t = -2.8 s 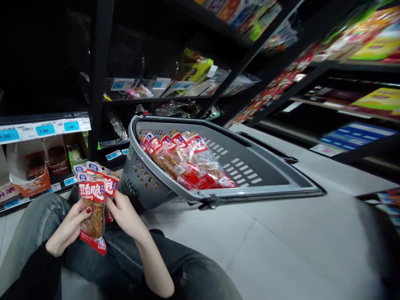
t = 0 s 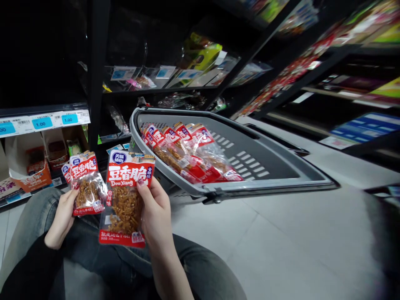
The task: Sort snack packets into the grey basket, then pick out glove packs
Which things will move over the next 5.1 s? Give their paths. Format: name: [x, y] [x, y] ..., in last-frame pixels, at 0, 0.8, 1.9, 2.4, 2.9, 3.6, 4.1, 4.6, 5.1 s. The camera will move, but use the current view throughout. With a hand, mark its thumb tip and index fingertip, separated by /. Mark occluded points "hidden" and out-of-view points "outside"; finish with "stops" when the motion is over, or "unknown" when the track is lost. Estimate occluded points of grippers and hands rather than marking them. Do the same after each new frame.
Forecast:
bunch of red snack packets: [86, 185] [86, 186] [88, 188] [92, 198] [97, 200] [82, 184] [85, 184] stops
red snack packet: [127, 198] [159, 225] [134, 196] [110, 196] hidden hidden hidden hidden hidden
red snack packet: hidden hidden hidden hidden hidden [119, 179] [120, 180] [129, 189] [126, 178]
left hand: [82, 188]/[84, 190] [83, 189]/[84, 189] [76, 191]/[77, 192] [82, 197]/[80, 200] unknown
right hand: [138, 181]/[132, 177] [141, 191]/[141, 204] [144, 184]/[143, 179] [115, 185]/[111, 185] [118, 180]/[115, 178] [127, 180]/[124, 188] [129, 179]/[128, 188] [132, 175]/[128, 179] [138, 176]/[133, 185]

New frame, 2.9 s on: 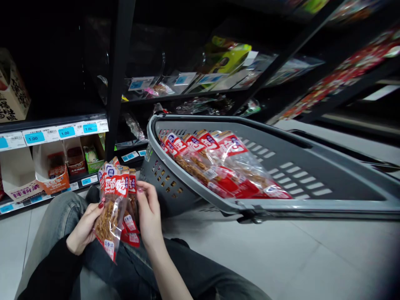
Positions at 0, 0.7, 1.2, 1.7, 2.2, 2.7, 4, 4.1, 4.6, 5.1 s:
bunch of red snack packets: [115, 208] [99, 190] [102, 191] [104, 192] [102, 191] [103, 191] [105, 191] [104, 190] [101, 193] [108, 199]
red snack packet: hidden [138, 188] [140, 189] [149, 199] [146, 188] [177, 210] [148, 203] [136, 192] [142, 182] [119, 199]
right hand: [137, 189]/[133, 187] [147, 190]/[144, 198] [149, 189]/[148, 198] [153, 185]/[148, 189] [159, 187]/[153, 195] [161, 188]/[154, 207] [148, 195]/[147, 199] [143, 196]/[142, 196] [152, 189]/[148, 190] [123, 194]/[117, 194]

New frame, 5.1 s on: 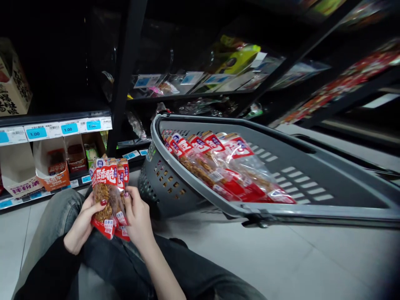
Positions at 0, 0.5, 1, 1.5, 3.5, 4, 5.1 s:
bunch of red snack packets: [109, 197] [109, 198] [98, 201] [103, 200] [107, 204] [113, 204] [107, 196]
red snack packet: hidden hidden [112, 196] [143, 188] [208, 160] hidden hidden
red snack packet: hidden hidden hidden hidden [105, 206] [108, 210] [119, 208]
left hand: [106, 202]/[104, 189] [106, 198]/[100, 186] [104, 208]/[107, 198] [104, 206]/[105, 201] [106, 208]/[107, 205] [111, 211]/[110, 201] [109, 204]/[110, 200]
right hand: [125, 193]/[119, 193] [110, 203]/[110, 189] [112, 199]/[113, 187] [153, 189]/[145, 181] [203, 157]/[218, 163] [120, 210]/[130, 204] [131, 210]/[129, 211]

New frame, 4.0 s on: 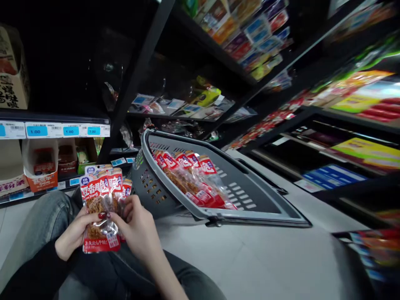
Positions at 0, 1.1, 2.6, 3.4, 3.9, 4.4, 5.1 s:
bunch of red snack packets: [106, 207] [100, 199] [100, 201] [99, 203] [99, 203] [104, 204] [100, 201]
red snack packet: [100, 212] [110, 211] [183, 204] [227, 162] [186, 179] [186, 176] hidden
red snack packet: hidden hidden [99, 203] [98, 204] [98, 204] [104, 207] [145, 205]
left hand: [104, 214]/[102, 203] [102, 207]/[101, 203] [109, 214]/[103, 205] [108, 214]/[102, 204] [108, 212]/[104, 204] [111, 215]/[110, 204] [109, 210]/[106, 204]
right hand: [114, 213]/[123, 207] [123, 213]/[121, 214] [166, 208]/[166, 210] [265, 171]/[257, 170] [195, 179]/[194, 181] [112, 208]/[116, 206] [154, 209]/[154, 213]

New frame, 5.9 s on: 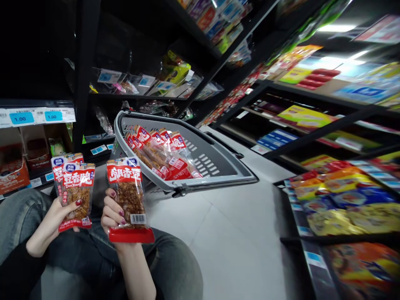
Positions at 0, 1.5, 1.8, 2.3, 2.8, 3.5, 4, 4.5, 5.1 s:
red snack packet: [128, 201] [131, 204] [130, 204] [129, 203] [125, 197] [142, 140] [137, 143] [139, 146] hidden
right hand: [125, 190]/[116, 196] [123, 190]/[116, 202] [124, 191]/[117, 202] [122, 195]/[116, 201] [147, 186]/[142, 189] [150, 129]/[148, 131] [146, 132]/[143, 133] [147, 153]/[144, 148] [132, 145]/[132, 146]

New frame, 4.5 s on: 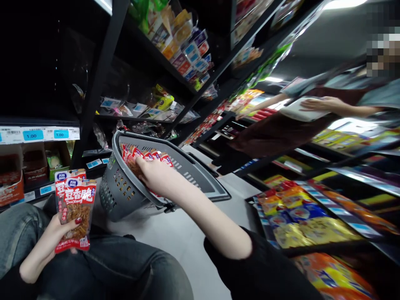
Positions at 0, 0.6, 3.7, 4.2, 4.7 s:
bunch of red snack packets: [74, 211] [76, 211] [63, 187] [55, 189] [56, 194]
red snack packet: [75, 215] [78, 215] [163, 140] [137, 161] hidden
left hand: [84, 219]/[83, 214] [82, 218]/[82, 212] [65, 195]/[69, 193] [55, 202]/[62, 193] [55, 219]/[63, 205]
right hand: [144, 171]/[140, 167] [133, 166]/[132, 165] [178, 135]/[175, 139] [133, 167]/[137, 167] [114, 179]/[110, 174]

